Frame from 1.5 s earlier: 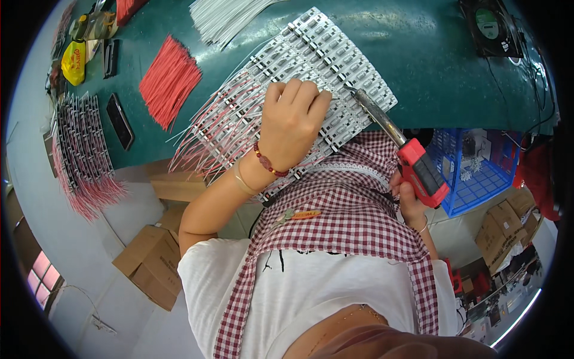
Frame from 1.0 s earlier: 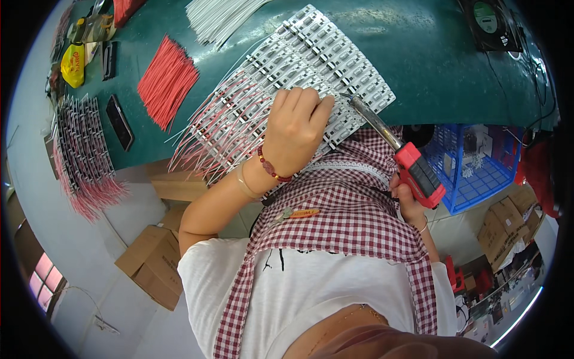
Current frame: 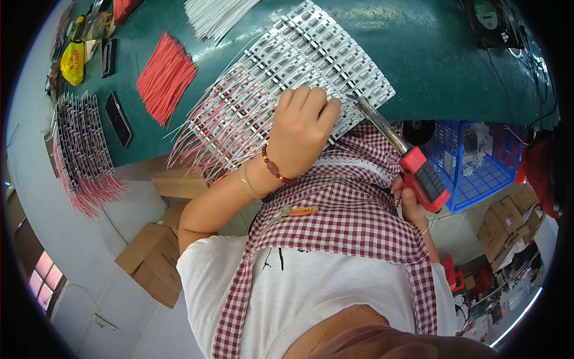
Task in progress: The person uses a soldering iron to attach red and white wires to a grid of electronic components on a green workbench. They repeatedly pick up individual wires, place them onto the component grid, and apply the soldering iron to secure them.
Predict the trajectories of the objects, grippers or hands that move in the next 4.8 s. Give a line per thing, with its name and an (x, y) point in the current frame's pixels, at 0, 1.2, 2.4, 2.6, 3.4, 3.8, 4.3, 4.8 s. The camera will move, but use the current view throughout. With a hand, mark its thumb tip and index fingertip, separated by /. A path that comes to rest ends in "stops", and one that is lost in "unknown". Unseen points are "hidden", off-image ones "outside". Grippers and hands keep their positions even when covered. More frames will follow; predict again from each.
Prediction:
red soldering gun: (414, 162) (411, 168) (443, 155) (445, 154) (421, 167) (411, 167) (409, 171) (430, 165)
left hand: (326, 112)/(336, 104) (335, 106)/(335, 104) outside outside (340, 111)/(338, 111) (343, 108)/(341, 111) (343, 111)/(341, 111) (340, 114)/(340, 112)
right hand: (398, 189)/(394, 182) (393, 193)/(393, 188) (431, 186)/(424, 156) (431, 186)/(424, 155) (411, 194)/(399, 184) (396, 191)/(394, 184) (394, 194)/(393, 187) (418, 195)/(409, 168)

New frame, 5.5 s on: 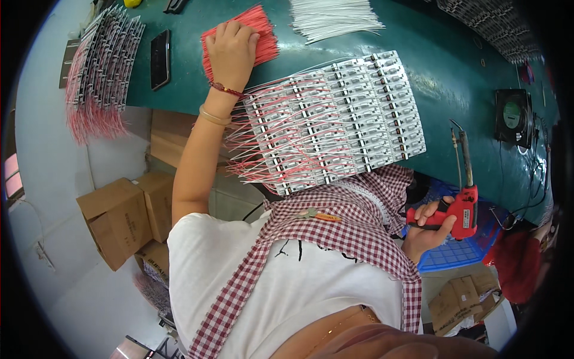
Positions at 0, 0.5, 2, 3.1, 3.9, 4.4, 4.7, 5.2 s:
red soldering gun: (466, 197) (473, 190) (475, 191) (453, 159) (426, 142) (442, 149) (430, 150) (435, 156)
small bunch of red wires: hidden hidden (263, 42) (287, 58) (291, 81) (289, 73) (293, 82) (292, 81)
left hand: (256, 34)/(254, 33) (247, 28)/(244, 26) (256, 30)/(260, 15) (349, 72)/(358, 68) (351, 79)/(368, 72) (350, 79)/(366, 71) (354, 88)/(370, 80) (357, 89)/(369, 81)
right hand: (457, 219)/(447, 196) (463, 214)/(453, 192) (465, 213)/(455, 191) (447, 192)/(433, 167) (407, 174)/(415, 169) (429, 180)/(426, 160) (416, 180)/(411, 181) (420, 184)/(417, 174)

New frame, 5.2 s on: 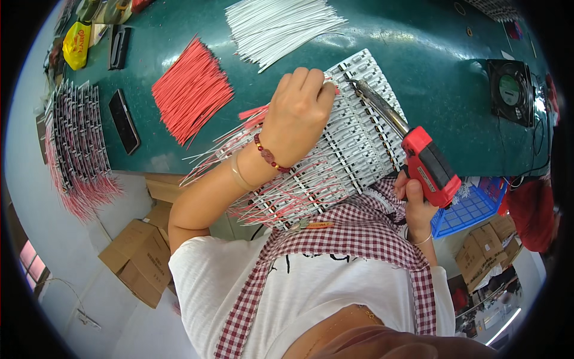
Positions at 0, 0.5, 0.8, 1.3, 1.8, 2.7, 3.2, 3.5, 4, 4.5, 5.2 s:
red soldering gun: (418, 145) (414, 153) (410, 153) (417, 157) (411, 155) (408, 159) (420, 166) (412, 166) (417, 170) (411, 174) (413, 174)
small bunch of red wires: (256, 112) (263, 119) (265, 126) (265, 125) (266, 132) (272, 140) (270, 133) (275, 144) (275, 141) (277, 152) (279, 157)
left hand: (322, 99)/(333, 86) (325, 108)/(339, 94) (327, 108)/(338, 95) (333, 105)/(328, 103) (331, 106)/(327, 105) (336, 115)/(338, 106) (333, 113)/(341, 103) (335, 121)/(346, 110) (336, 119)/(343, 110) (338, 128)/(350, 116) (339, 128)/(349, 115)
right hand: (407, 180)/(404, 165) (404, 187)/(401, 168) (400, 185)/(394, 182) (403, 190)/(402, 168) (394, 185)/(393, 179) (397, 191)/(394, 178) (406, 198)/(398, 191) (402, 198)/(396, 186) (402, 200)/(397, 187) (401, 204)/(396, 188) (403, 204)/(395, 193)

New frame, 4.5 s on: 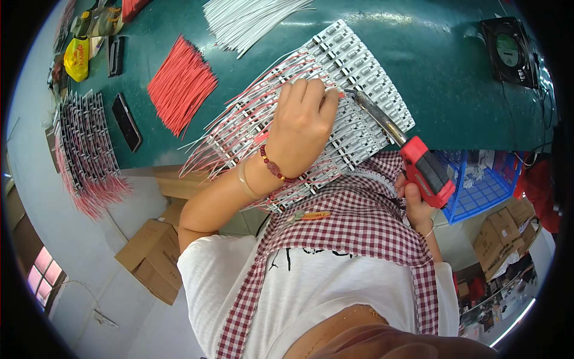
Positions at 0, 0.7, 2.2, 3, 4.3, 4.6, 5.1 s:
red soldering gun: (414, 153) (417, 154) (411, 158) (415, 164) (414, 163) (422, 167) (413, 166)
small bunch of red wires: (263, 136) (266, 141) (269, 146) (273, 146) (274, 145) (274, 139) (278, 146)
left hand: (326, 108)/(337, 93) (327, 107)/(336, 92) (331, 112)/(340, 99) (333, 118)/(345, 104) (333, 115)/(343, 106) (334, 112)/(342, 103) (335, 119)/(347, 112)
right hand: (405, 187)/(400, 171) (406, 187)/(399, 176) (400, 189)/(398, 179) (400, 195)/(397, 189) (403, 192)/(398, 183) (412, 198)/(401, 183) (404, 196)/(397, 186)

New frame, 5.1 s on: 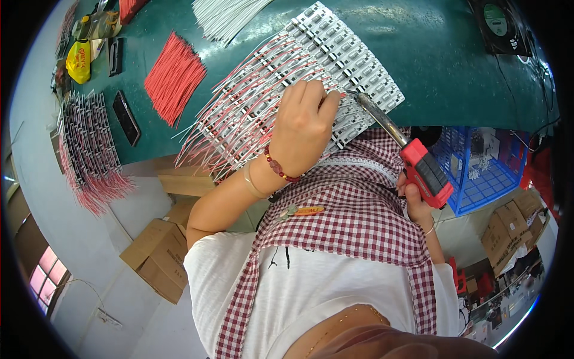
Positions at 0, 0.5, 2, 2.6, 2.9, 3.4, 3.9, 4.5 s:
red soldering gun: (415, 155) (419, 157) (421, 157) (421, 159) (422, 161) (419, 165) (423, 166) (417, 172)
left hand: (327, 105)/(339, 97) (329, 103)/(337, 97) (331, 111)/(342, 103) (331, 109)/(343, 102) (334, 105)/(341, 100) (341, 114)/(350, 108) (342, 112)/(343, 111) (349, 114)/(347, 109)
right hand: (405, 187)/(399, 178) (409, 189)/(401, 177) (413, 188)/(404, 174) (409, 191)/(405, 165) (411, 193)/(407, 165) (409, 195)/(404, 177) (409, 194)/(405, 184) (404, 197)/(401, 189)

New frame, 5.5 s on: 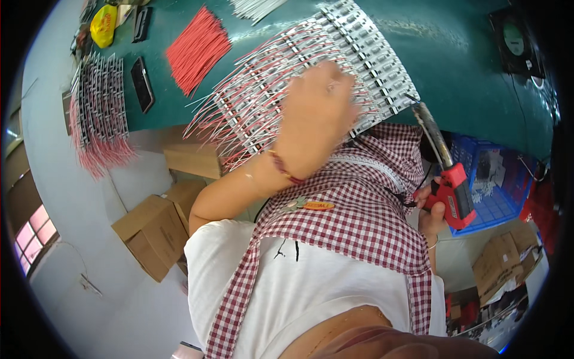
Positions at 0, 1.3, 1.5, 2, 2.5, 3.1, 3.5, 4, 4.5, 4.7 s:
red soldering gun: (453, 179) (453, 173) (451, 172) (435, 179) (425, 179) (447, 180) (509, 168) (504, 143) (506, 149) (511, 155)
white component grid panel: (311, 90) (311, 90) (311, 90) (311, 90) (311, 90) (316, 92) (199, 103) (46, 132) (61, 137) (63, 136)
left hand: (336, 96)/(335, 81) (207, 44)/(203, 42) (220, 44)/(217, 42) (365, 115)/(365, 111) (364, 111)/(364, 110) (325, 128)/(336, 97) (203, 131)/(205, 95) (51, 133)/(47, 128) (73, 80)/(57, 84) unknown
right hand: (439, 208)/(434, 177) (442, 202)/(435, 172) (440, 201)/(433, 170) (427, 208)/(415, 186) (409, 200)/(408, 191) (437, 207)/(428, 175) (499, 193)/(492, 157) (496, 168)/(486, 134) (496, 179)/(488, 143) (500, 185)/(490, 148)

